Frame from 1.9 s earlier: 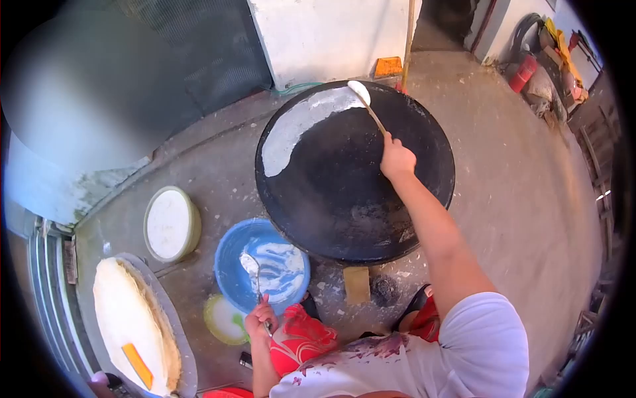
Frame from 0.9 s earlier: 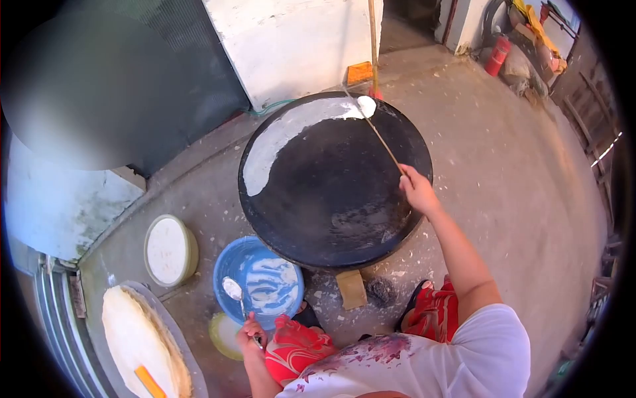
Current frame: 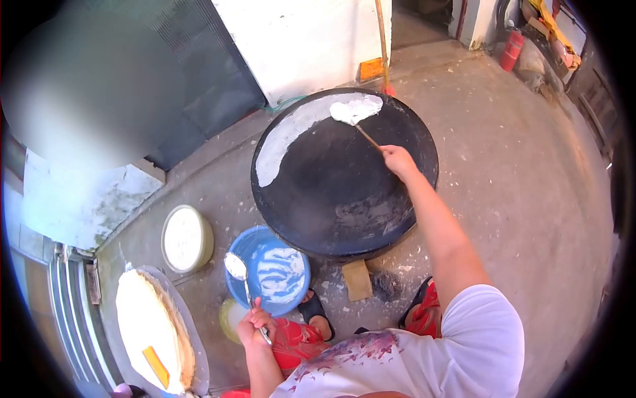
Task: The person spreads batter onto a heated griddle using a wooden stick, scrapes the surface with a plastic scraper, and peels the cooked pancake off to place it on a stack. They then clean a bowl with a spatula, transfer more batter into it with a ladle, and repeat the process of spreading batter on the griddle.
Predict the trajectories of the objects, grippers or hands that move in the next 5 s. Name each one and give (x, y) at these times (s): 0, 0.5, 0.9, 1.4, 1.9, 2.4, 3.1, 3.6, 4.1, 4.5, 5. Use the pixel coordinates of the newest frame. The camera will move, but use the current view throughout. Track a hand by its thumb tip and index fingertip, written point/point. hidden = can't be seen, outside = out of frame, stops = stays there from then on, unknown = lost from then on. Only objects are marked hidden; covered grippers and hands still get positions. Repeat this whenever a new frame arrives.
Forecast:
wooden spreading stick: (372, 141) (355, 153) (391, 152) (338, 167) (349, 171) (321, 196) (324, 235) (269, 224) (267, 236) (274, 247) (305, 242)
metal ladle: (248, 297) (248, 299) (246, 300) (247, 300) (246, 301) (244, 303) (244, 309) (238, 314) stops
left hand: (251, 308)/(255, 299) (248, 309)/(255, 301) (247, 311)/(254, 303) (248, 313)/(256, 305) (246, 313)/(256, 306) (245, 315)/(254, 306) (244, 319)/(253, 311) (237, 323)/(246, 316) stops
right hand: (383, 153)/(379, 149) (374, 165)/(372, 160) (404, 175)/(401, 165) (360, 181)/(357, 175) (368, 188)/(364, 180) (349, 203)/(344, 197) (349, 247)/(344, 240) (291, 260)/(291, 238) (281, 273)/(281, 247) (286, 279)/(288, 256) (307, 278)/(313, 254)

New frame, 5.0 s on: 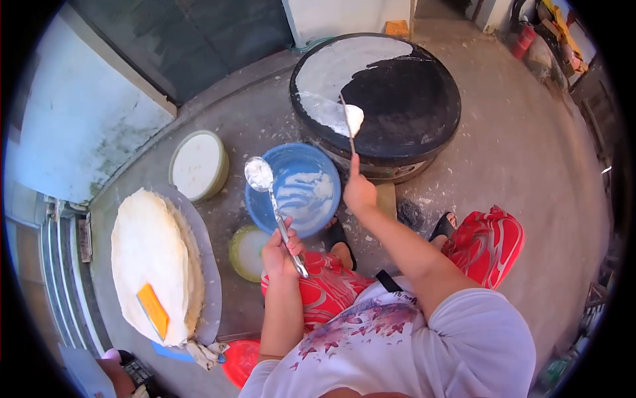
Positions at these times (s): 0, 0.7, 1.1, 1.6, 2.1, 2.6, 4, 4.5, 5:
wooden spreading stick: (352, 142) (380, 152) (408, 148) (438, 147) (444, 142) (442, 143) (456, 75) (447, 65) (450, 79)
metal ladle: (278, 216) (285, 211) (292, 210) (296, 205) (305, 196) (316, 184) (326, 165) stops
left hand: (276, 228)/(288, 220) (282, 222)/(296, 215) (287, 219)/(301, 211) (293, 215)/(306, 207) (302, 206)/(315, 199) (312, 196)/(324, 187) (324, 176)/(334, 169) stops
right hand: (350, 182)/(359, 155) (384, 195)/(385, 166) (416, 191)/(416, 164) (446, 178)/(446, 158) (453, 170)/(450, 150) (469, 158)/(464, 141) (470, 88)/(461, 78) (459, 75)/(450, 67) (458, 86)/(455, 81)

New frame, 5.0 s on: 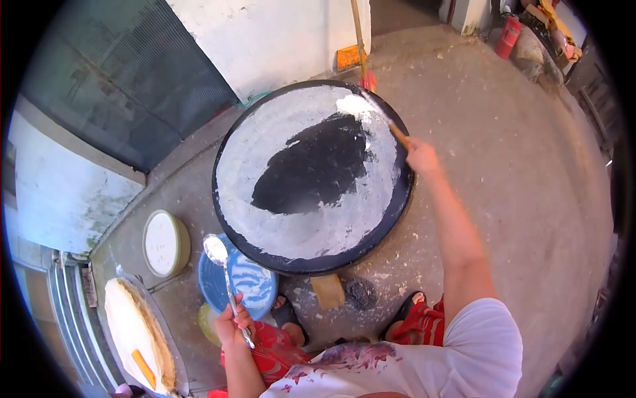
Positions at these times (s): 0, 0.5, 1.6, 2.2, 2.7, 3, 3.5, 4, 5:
wooden spreading stick: (399, 136) (354, 154) (314, 183) (301, 204) (293, 252) (312, 213) (313, 223) (358, 186) (392, 174)
metal ladle: (230, 290) (225, 299) (220, 307) (220, 311) (219, 314) (218, 315) (219, 313) (221, 312) (224, 308)
left hand: (228, 303)/(237, 296) (225, 312)/(234, 304) (219, 320)/(229, 312) (219, 322)/(229, 315) (219, 324)/(228, 317) (219, 325)/(228, 319) (219, 323)/(228, 317) (220, 322)/(230, 315) (223, 319)/(233, 312)
right hand: (410, 146)/(407, 138) (374, 165)/(370, 160) (334, 193)/(330, 185) (321, 213)/(318, 207) (312, 266)/(297, 253) (335, 240)/(327, 223) (342, 242)/(334, 224) (372, 216)/(366, 200) (407, 188)/(401, 180)

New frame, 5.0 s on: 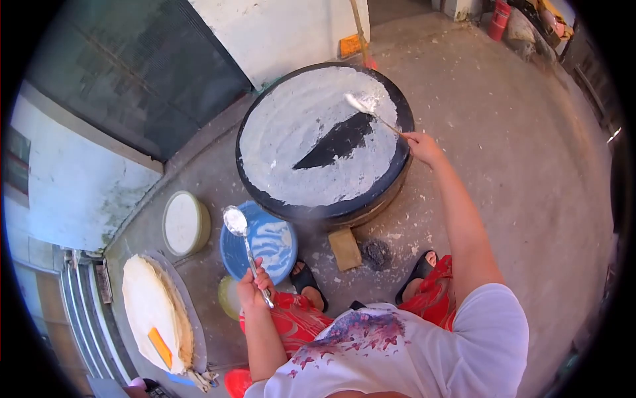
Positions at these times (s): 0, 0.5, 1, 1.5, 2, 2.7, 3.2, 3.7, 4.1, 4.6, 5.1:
wooden spreading stick: (394, 129) (399, 143) (348, 156) (338, 184) (335, 203) (365, 177) (381, 174) (408, 147) (408, 165) (369, 186) (360, 197)
metal ladle: (249, 256) (251, 258) (249, 261) (247, 262) (247, 265) (248, 266) (251, 263) (252, 263) (252, 262) (255, 262) (266, 261)
left hand: (248, 267)/(258, 260) (249, 269)/(259, 261) (248, 270)/(258, 263) (246, 272)/(256, 265) (246, 274)/(256, 268) (247, 274)/(256, 268) (248, 272)/(259, 266) (249, 271)/(260, 265) (250, 271)/(260, 265) (252, 272)/(264, 266) (262, 277)/(274, 271)
right hand: (408, 140)/(402, 135) (412, 155)/(407, 149) (369, 166)/(365, 159) (359, 188)/(353, 182) (354, 217)/(344, 203) (380, 205)/(372, 186) (397, 198)/(391, 179) (420, 170)/(417, 159) (417, 182)/(412, 173) (390, 199)/(386, 190) (382, 209)/(377, 200)

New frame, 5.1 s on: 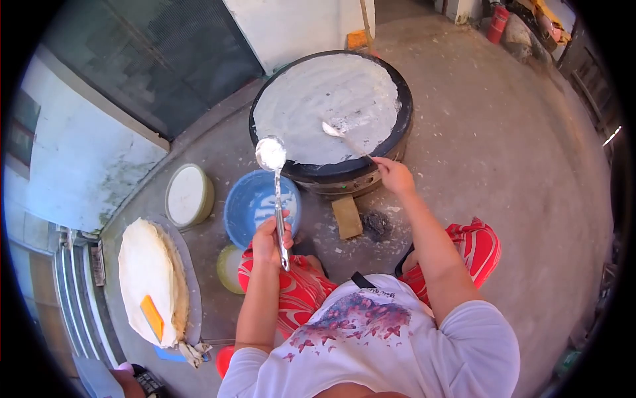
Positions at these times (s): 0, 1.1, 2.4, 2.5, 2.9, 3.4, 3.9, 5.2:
wooden spreading stick: (366, 155) (359, 150) (351, 139) (350, 136) (343, 123) (345, 144) (373, 147) (331, 198)
metal ladle: (278, 202) (284, 159) (257, 249) (257, 248) (261, 245) (270, 245) stops
left hand: (273, 218)/(285, 214) (276, 175)/(293, 167) (251, 249)/(259, 252) (251, 249)/(260, 252) (255, 245)/(265, 249) (262, 242)/(273, 247) (263, 247)/(275, 247) (262, 271)/(270, 268)
right hand: (385, 166)/(381, 159) (371, 165)/(367, 156) (355, 153)/(356, 137) (355, 144)/(354, 134) (346, 130)/(343, 123) (355, 149)/(350, 143) (384, 166)/(380, 155) (355, 219)/(350, 204)

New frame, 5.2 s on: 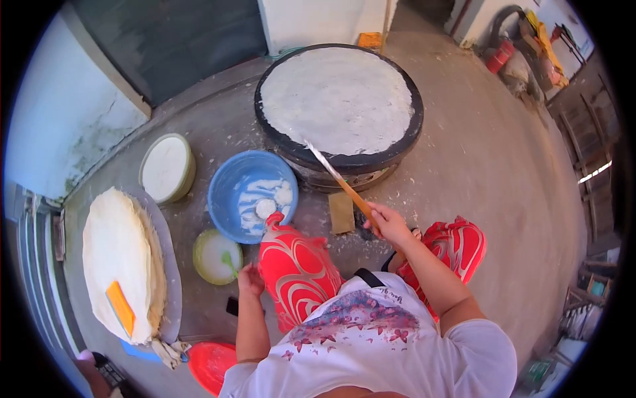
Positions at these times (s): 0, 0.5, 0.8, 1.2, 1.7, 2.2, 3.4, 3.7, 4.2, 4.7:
wooden spreading stick: (348, 189) (352, 158) (342, 159) (348, 167) (351, 168) (265, 194) (229, 237) (230, 227) (226, 233) (245, 220)
green plastic spatula: (231, 265) (231, 265) (231, 265) (231, 265) (231, 265) (231, 265) (222, 260) (215, 266) (211, 274) (207, 277)
left hand: (250, 261)/(259, 259) (242, 277)/(246, 275) (243, 277)/(247, 275) (243, 274)/(247, 273) (243, 275)/(247, 273) (242, 281)/(229, 277) (235, 281)/(239, 282) (230, 284)/(231, 286) (228, 293)/(228, 294) (220, 295)/(222, 297)
right hand: (371, 213)/(366, 197) (377, 191)/(372, 169) (371, 188)/(359, 167) (373, 195)/(371, 183) (369, 195)/(370, 186) (313, 211)/(295, 193) (248, 230)/(238, 232) (256, 221)/(245, 221) (251, 224)/(242, 225) (269, 217)/(259, 213)

